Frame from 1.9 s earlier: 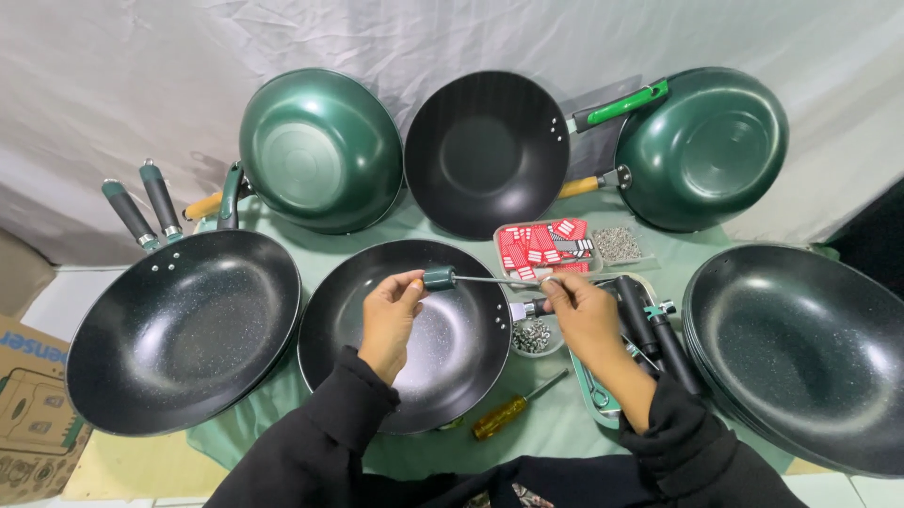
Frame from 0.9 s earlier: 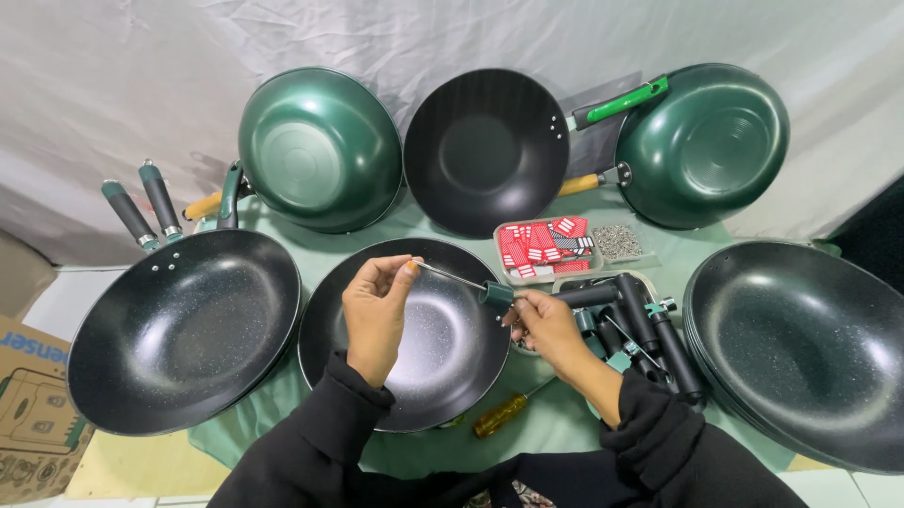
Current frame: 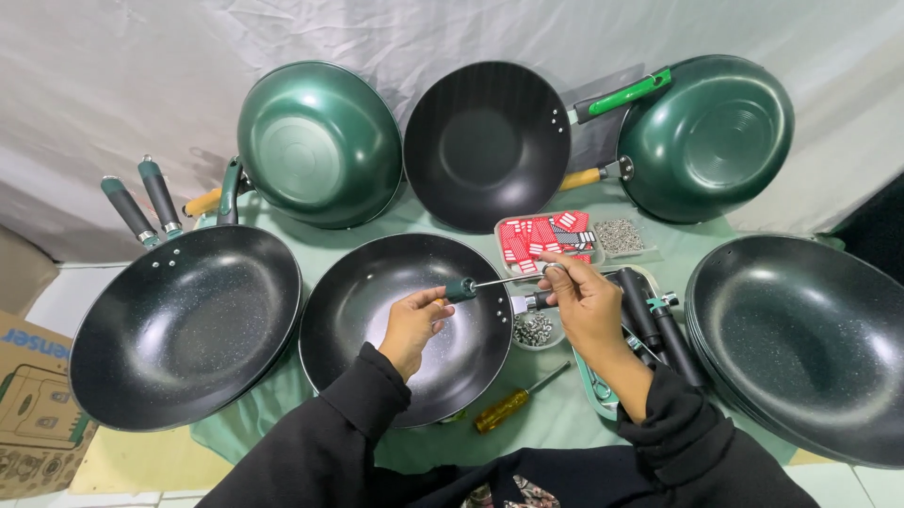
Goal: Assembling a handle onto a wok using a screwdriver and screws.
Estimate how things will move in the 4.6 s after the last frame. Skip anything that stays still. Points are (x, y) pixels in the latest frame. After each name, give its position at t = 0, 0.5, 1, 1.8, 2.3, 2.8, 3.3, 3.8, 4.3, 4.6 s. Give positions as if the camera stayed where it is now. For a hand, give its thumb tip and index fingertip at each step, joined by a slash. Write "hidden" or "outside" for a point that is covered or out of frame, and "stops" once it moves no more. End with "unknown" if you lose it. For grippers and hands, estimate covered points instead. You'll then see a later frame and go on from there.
left hand: (440, 305)/(446, 292) (430, 286)/(432, 280) (433, 269)/(431, 267) (410, 262)/(409, 259) (434, 293)/(440, 277) (443, 300)/(448, 288) (422, 276)/(425, 266) (424, 265)/(420, 260) (415, 270)/(414, 254) (431, 295)/(436, 280)
right hand: (547, 265)/(537, 254) (552, 268)/(545, 251) (537, 287)/(526, 283) (530, 284)/(521, 279) (561, 260)/(553, 257) (560, 260)/(550, 258) (548, 276)/(536, 280) (524, 293)/(510, 301) (531, 281)/(521, 290) (546, 268)/(539, 278)

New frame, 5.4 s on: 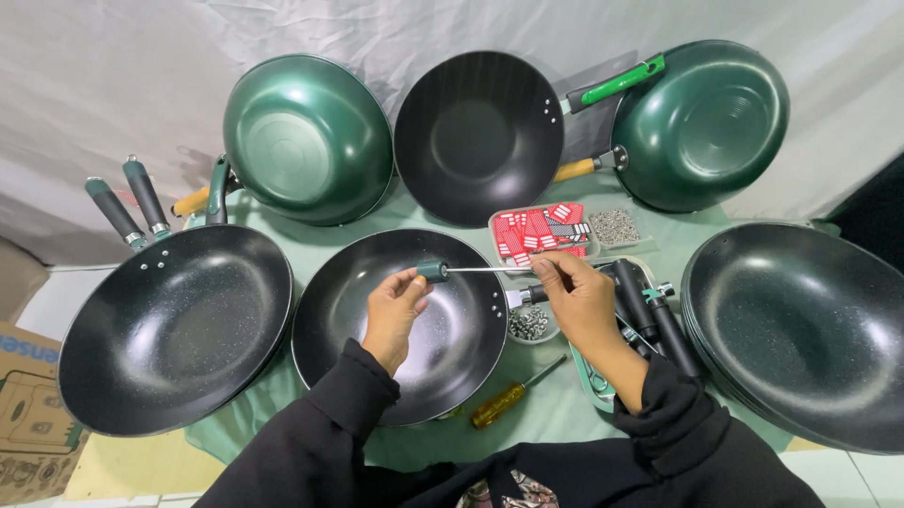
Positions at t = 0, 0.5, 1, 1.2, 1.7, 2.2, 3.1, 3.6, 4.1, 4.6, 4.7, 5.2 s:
long eye bolt with dark green end cap: (479, 270) (465, 273) (474, 277) (475, 274) (486, 260) (492, 269) (470, 263) (473, 264) (483, 260) (513, 269) stops
left hand: (422, 280)/(421, 270) (409, 261)/(412, 256) (412, 257)/(405, 254) (409, 257)/(407, 254) (412, 269)/(411, 255) (439, 291)/(444, 280) (418, 271)/(415, 247) (423, 268)/(416, 239) (419, 266)/(417, 241) (453, 295)/(457, 282) (460, 297)/(465, 287) (451, 291)/(457, 283)
right hand: (539, 262)/(532, 262) (523, 282)/(513, 290) (519, 284)/(507, 288) (522, 282)/(511, 283) (538, 260)/(531, 255) (548, 249)/(539, 240) (535, 271)/(520, 275) (532, 275)/(520, 276) (536, 267)/(524, 274) (571, 245)/(559, 235) (574, 246)/(562, 235) (580, 257)/(566, 246)

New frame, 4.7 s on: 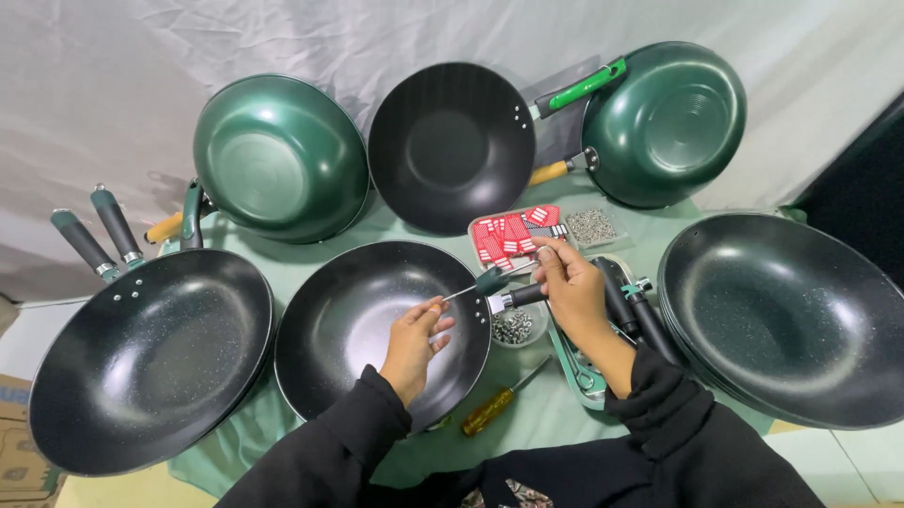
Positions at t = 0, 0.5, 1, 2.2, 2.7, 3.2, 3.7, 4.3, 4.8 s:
long eye bolt with dark green end cap: (492, 281) (487, 283) (488, 290) (628, 241) (676, 255) (655, 256) (599, 269) (603, 275) (598, 278)
left hand: (436, 309)/(441, 299) (427, 303)/(433, 295) (441, 296)/(440, 288) (489, 301)/(486, 290) (512, 312)/(504, 288) (509, 313)/(503, 294) (508, 315)/(501, 295) stops
right hand: (544, 251)/(532, 242) (551, 262)/(537, 252) (548, 277)/(535, 276) (676, 225)/(664, 221) (734, 237)/(719, 235) (704, 238)/(689, 235) (627, 252)/(614, 252) (607, 262)/(608, 257) (602, 270)/(602, 269)

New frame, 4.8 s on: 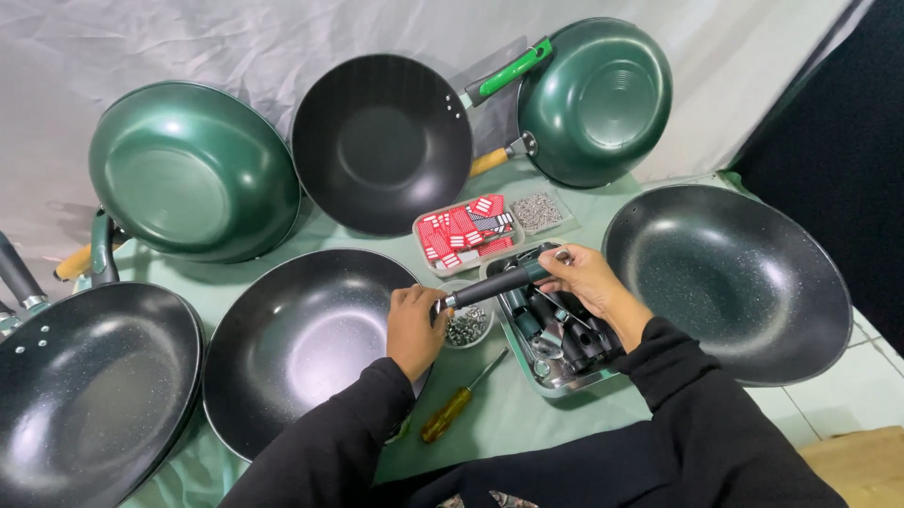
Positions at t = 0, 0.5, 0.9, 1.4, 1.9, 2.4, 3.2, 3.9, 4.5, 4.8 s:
right hand: (543, 258)/(544, 257) (544, 282)/(544, 256) (543, 289)/(539, 256) (539, 287)/(535, 256) (536, 294)/(534, 257) (535, 281)/(536, 255) (535, 284)/(534, 256) (536, 294)/(535, 257) (537, 286)/(539, 261) (544, 291)/(541, 259)

